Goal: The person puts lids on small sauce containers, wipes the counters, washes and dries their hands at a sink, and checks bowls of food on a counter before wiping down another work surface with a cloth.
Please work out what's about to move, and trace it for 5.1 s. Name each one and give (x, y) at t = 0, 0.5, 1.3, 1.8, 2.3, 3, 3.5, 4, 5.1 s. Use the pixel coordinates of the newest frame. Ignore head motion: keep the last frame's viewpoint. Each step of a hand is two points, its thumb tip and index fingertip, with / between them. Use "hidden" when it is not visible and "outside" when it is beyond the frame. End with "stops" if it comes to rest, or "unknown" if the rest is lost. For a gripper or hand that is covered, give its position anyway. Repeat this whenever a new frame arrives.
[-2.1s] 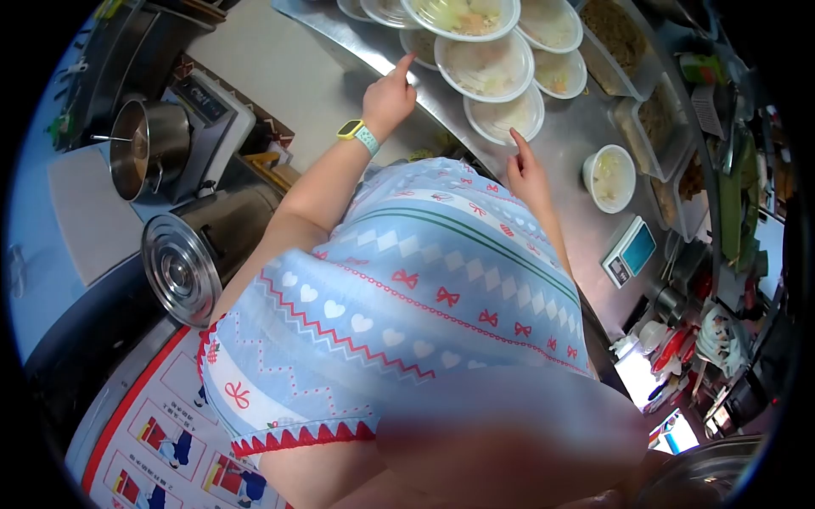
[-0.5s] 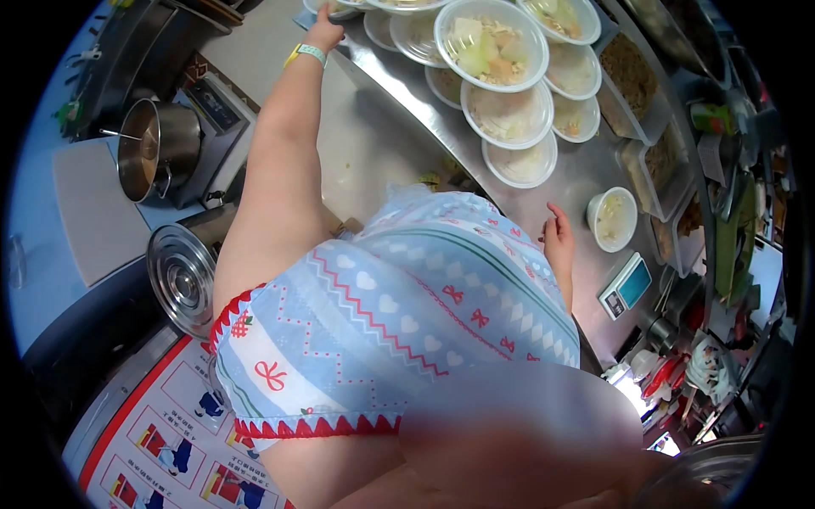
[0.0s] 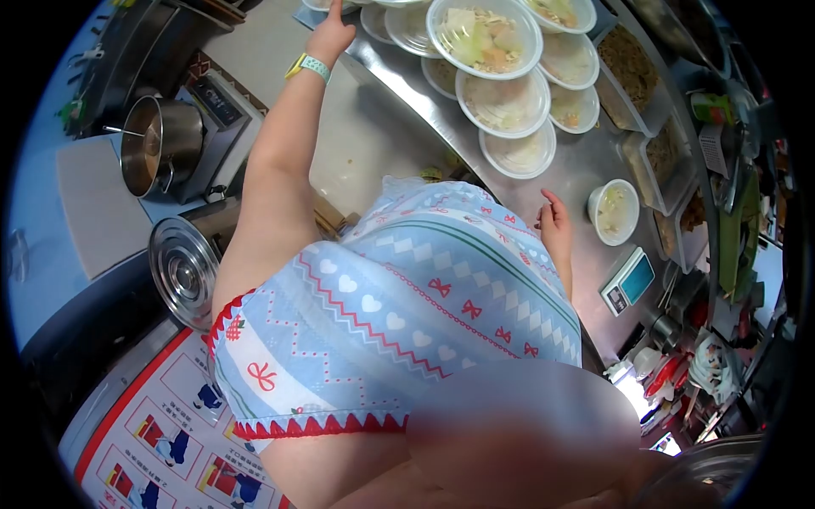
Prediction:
white plastic bowl of soup: (615, 211) (615, 211) (615, 211) (615, 211) (615, 211) (615, 211) (610, 198) (591, 169) (591, 169)
left hand: (346, 19)/outside (393, 61)/(378, 28) (460, 132)/(480, 99) (454, 91)/(471, 43) (397, 22)/outside (402, 9)/outside (465, 157)/(478, 157) (547, 271)/(561, 264) (541, 302)/(541, 310)
right hand: (546, 207)/(542, 192) (551, 213)/(547, 199) (554, 221)/(550, 208) (557, 226)/(553, 213) (560, 226)/(555, 212) (574, 220)/(568, 211) (599, 219)/(597, 214) (557, 235)/(556, 226) (548, 266)/(550, 252)

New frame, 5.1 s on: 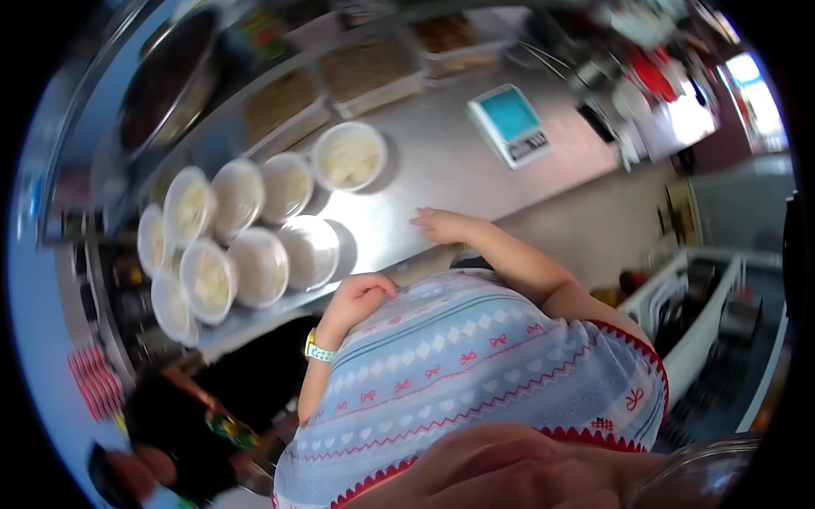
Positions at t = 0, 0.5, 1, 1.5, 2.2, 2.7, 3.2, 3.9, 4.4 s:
crumpled white tissue: (629, 149) (629, 149) (634, 146) (640, 145) (643, 126) (645, 114) (662, 116) (672, 123) (637, 133)
left hand: (385, 295)/(395, 296) (585, 217)/(588, 217) (622, 175)/(623, 176) (630, 132)/(629, 133) (647, 142)/(645, 142) (652, 145)/(652, 146) (653, 142)/(652, 144) (655, 150)/(653, 149) (657, 150)/(655, 151)
right hand: (425, 232)/(417, 222) (590, 215)/(583, 210) (641, 164)/(638, 155) (654, 142)/(650, 136) (648, 100)/(646, 93) (656, 113)/(654, 104) (670, 120)/(671, 112) (677, 127)/(676, 119) (655, 135)/(648, 129)

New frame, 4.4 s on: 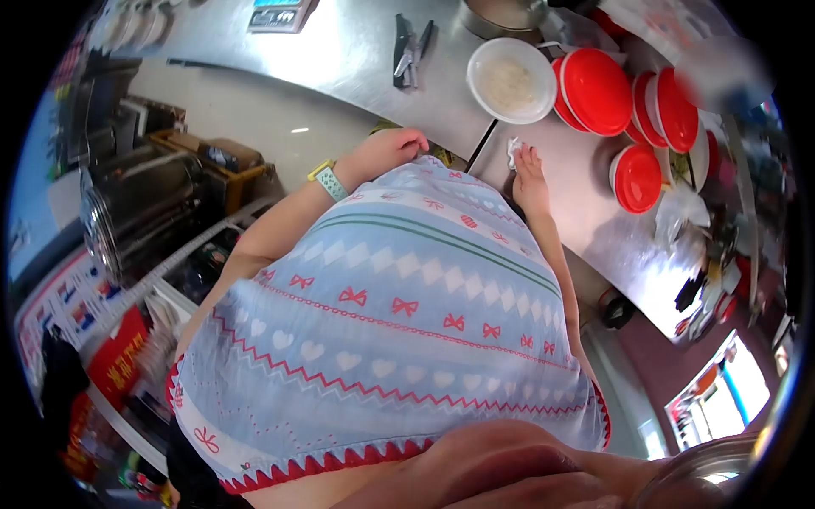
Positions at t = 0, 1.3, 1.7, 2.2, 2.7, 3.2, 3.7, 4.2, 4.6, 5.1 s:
crumpled white tissue: (514, 150) (442, 69) (434, 100) (407, 81) (386, 67) (370, 57) (350, 65) (339, 74) (428, 73) (574, 301)
left hand: (418, 148)/(422, 149) (429, 65)/(447, 69) (439, 77)/(455, 86) (434, 103)/(444, 80) (319, 11)/(323, 2) (376, 60)/(378, 55) (345, 52)/(350, 49) (337, 66)/(340, 61) (430, 42)/(432, 52) (560, 237)/(572, 231)
right hand: (522, 173)/(518, 151) (448, 72)/(446, 53) (461, 103)/(440, 77) (476, 128)/(468, 97) (502, 148)/(490, 132) (514, 143)/(502, 130) (508, 160)/(514, 155) (505, 166)/(516, 165) (512, 161)/(515, 147) (559, 279)/(566, 273)

